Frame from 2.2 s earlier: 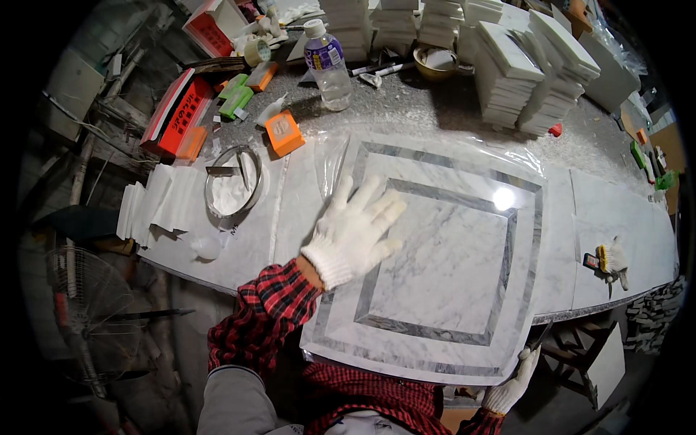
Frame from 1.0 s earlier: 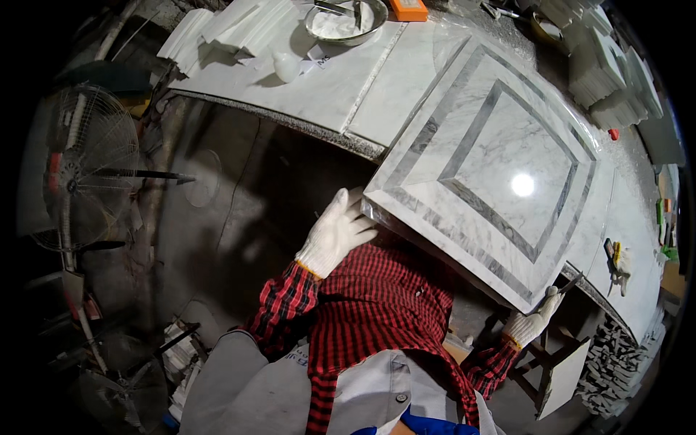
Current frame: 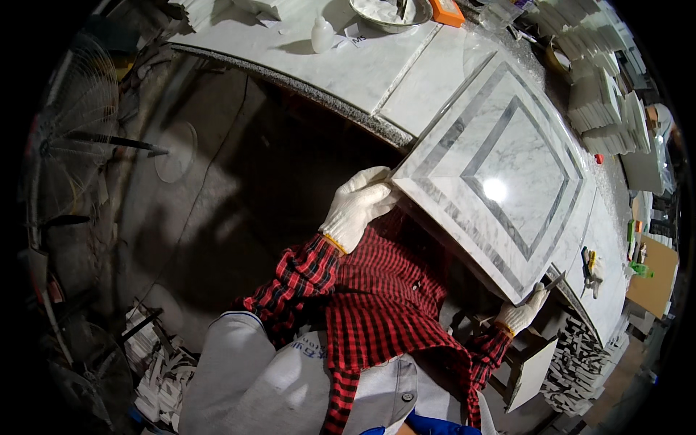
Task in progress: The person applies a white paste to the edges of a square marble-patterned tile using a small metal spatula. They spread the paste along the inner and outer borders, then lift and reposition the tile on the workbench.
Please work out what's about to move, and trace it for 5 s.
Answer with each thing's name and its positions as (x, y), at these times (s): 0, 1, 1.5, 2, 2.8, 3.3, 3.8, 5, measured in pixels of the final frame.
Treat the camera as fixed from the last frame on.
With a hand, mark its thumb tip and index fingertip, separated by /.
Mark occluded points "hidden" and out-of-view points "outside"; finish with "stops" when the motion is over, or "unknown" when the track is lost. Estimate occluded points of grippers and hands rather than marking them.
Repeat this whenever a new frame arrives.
thin metal spatula blade: (555, 282) (553, 280) (543, 284) (544, 283) (542, 288) (547, 292) (549, 203) hidden
clear plastic bag: (396, 196) (406, 106) (409, 85) (412, 68) (437, 69) (443, 71) (377, 193) (424, 221)
left hand: (383, 186)/(387, 172) (375, 176)/(376, 155) (365, 175)/(367, 150) (367, 174)/(368, 148) (371, 188)/(379, 163) (378, 188)/(384, 178) (387, 200)/(400, 183) (407, 207)/(415, 200)
right hand: (532, 287)/(541, 284) (538, 288)/(542, 285) (529, 293)/(531, 286) (524, 290)/(528, 283) (528, 297)/(527, 290) (535, 302)/(536, 295) (551, 236)/(557, 222) (446, 255)/(443, 237)

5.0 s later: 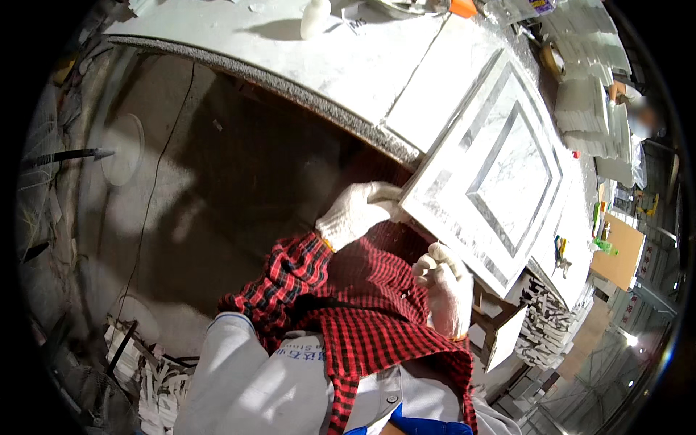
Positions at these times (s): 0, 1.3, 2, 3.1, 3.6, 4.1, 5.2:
square marble tile with grey borders: (511, 177) (506, 187) (515, 193) (526, 201) (540, 204) (514, 193) (507, 188)
clear plastic bag: (405, 212) (408, 197) (430, 175) (430, 121) (431, 63) (464, 76) (399, 94)
left hand: (397, 208)/(403, 198) (397, 200)/(402, 189) (396, 208)/(401, 199) (411, 152)/(427, 134) (426, 94)/(419, 79) (414, 132)/(437, 99) (416, 90)/(430, 63)
right hand: (441, 260)/(434, 238) (473, 243)/(433, 220) (501, 271)/(465, 237) (482, 272)/(444, 239) (479, 284)/(445, 253) (453, 259)/(429, 248) (446, 257)/(422, 254)

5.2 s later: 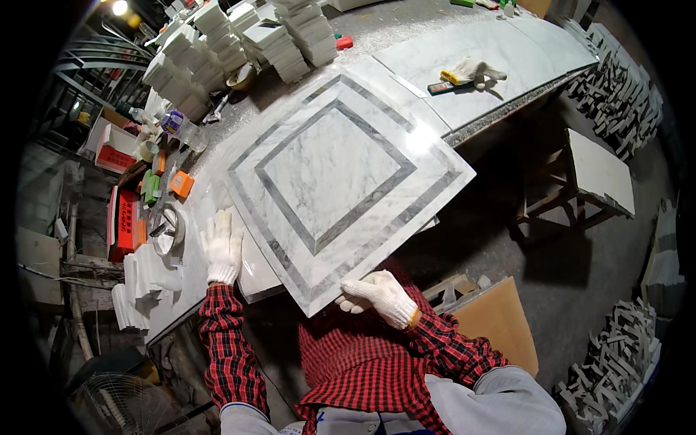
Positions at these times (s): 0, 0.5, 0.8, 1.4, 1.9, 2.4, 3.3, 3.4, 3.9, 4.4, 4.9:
square marble tile with grey borders: (331, 174) (333, 175) (333, 172) (334, 167) (334, 166) (345, 174) (335, 162) stops
clear plastic bag: (241, 245) (233, 225) (234, 225) (237, 228) (240, 219) (241, 224) (238, 218) (237, 218) (241, 234) stops
left hand: (240, 233)/(226, 215) (262, 269)/(248, 250) (270, 265)/(258, 246) (290, 286)/(272, 258) (290, 265)/(271, 241) (279, 252)/(266, 229) (282, 250)/(269, 219) (283, 251)/(270, 219) (246, 280)/(227, 267) (188, 255)/(168, 251) (169, 235)/(167, 231)
right hand: (347, 282)/(343, 297) (375, 255)/(370, 273) (375, 248)/(370, 264) (385, 242)/(383, 263) (394, 227)/(388, 246) (412, 235)/(408, 254) (397, 219)/(393, 230) (397, 217)/(394, 231) (390, 266)/(384, 268) (367, 297)/(368, 297) (378, 296)/(377, 296)

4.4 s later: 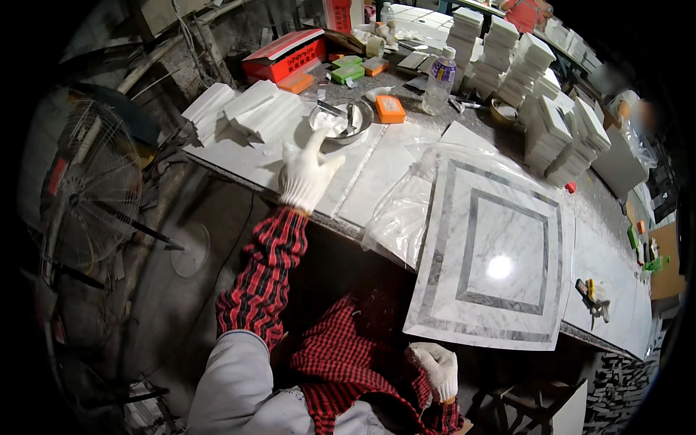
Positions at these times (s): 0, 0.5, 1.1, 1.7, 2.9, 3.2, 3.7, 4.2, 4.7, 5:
thin metal spatula blade: (350, 116) (350, 116) (350, 116) (350, 116) hidden hidden (464, 286) (474, 365) (510, 365) (522, 354)
left hand: (336, 159)/(324, 132) (338, 124)/(337, 119) (311, 107)/(310, 109) (320, 120)/(319, 116) (337, 112)/(326, 103) (334, 91)/(331, 93) (459, 284)/(459, 288) (469, 364)/(474, 364) (458, 373)/(458, 369) (425, 347)/(427, 344)
right hand: (417, 351)/(412, 350) (421, 358)/(416, 355) (420, 354)/(415, 352) (420, 354)/(415, 351) (424, 350)/(423, 348) (420, 352)/(417, 353) (432, 356)/(432, 336) (469, 378)/(479, 363) (521, 373)/(513, 364) (525, 359)/(524, 353)

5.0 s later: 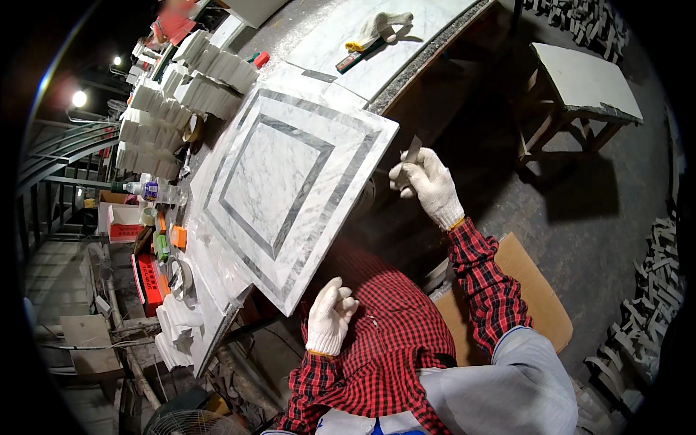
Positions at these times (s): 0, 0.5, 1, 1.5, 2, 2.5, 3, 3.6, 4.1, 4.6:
square marble tile with grey borders: (272, 182) (272, 182) (272, 182) (274, 180) (271, 182) (266, 181) (266, 181) (280, 181) (285, 179) (287, 181)
thin metal spatula blade: (409, 160) (408, 138) (403, 132) (408, 127) (389, 144) (375, 156) (352, 191) (376, 197) (396, 171) (404, 164)
left hand: (330, 288)/(338, 280) (331, 294)/(338, 288) (312, 302)/(316, 295) (267, 309)/(290, 296) (267, 306)/(289, 299) (263, 307)/(284, 301) (267, 306)/(288, 297) (275, 301)/(298, 291) (277, 290)/(291, 275) (297, 292)/(310, 277)
right hand: (409, 163)/(404, 159) (409, 144)/(398, 141) (404, 138)/(395, 133) (405, 138)/(398, 131) (392, 153)/(385, 148) (384, 161)/(376, 152) (362, 191)/(350, 188) (369, 209)/(368, 202) (386, 187)/(382, 182) (396, 182)/(386, 171)

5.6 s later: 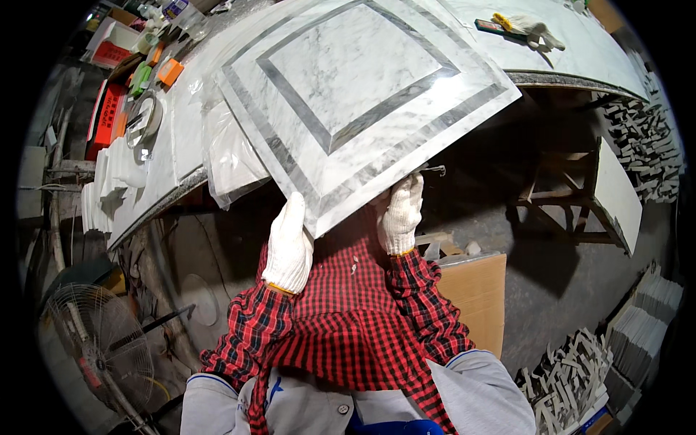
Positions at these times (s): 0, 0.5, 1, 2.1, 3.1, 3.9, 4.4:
square marble tile with grey borders: (353, 71) (354, 69) (352, 66) (353, 62) (346, 69) (332, 68) (334, 70)
thin metal spatula blade: (421, 169) (380, 190) (452, 143) (413, 167) (365, 228) (375, 219) (409, 185)
left hand: (294, 196)/(313, 186) (295, 192)/(310, 179) (334, 199)/(347, 211) (335, 197)/(347, 188) (338, 192)/(362, 189) (346, 187)/(367, 188) (343, 191)/(364, 186)
right hand: (400, 179)/(400, 166) (373, 192)/(366, 184) (443, 157)/(432, 139) (403, 182)/(397, 170) (363, 239)/(354, 242) (375, 225)/(362, 230) (403, 199)/(389, 189)

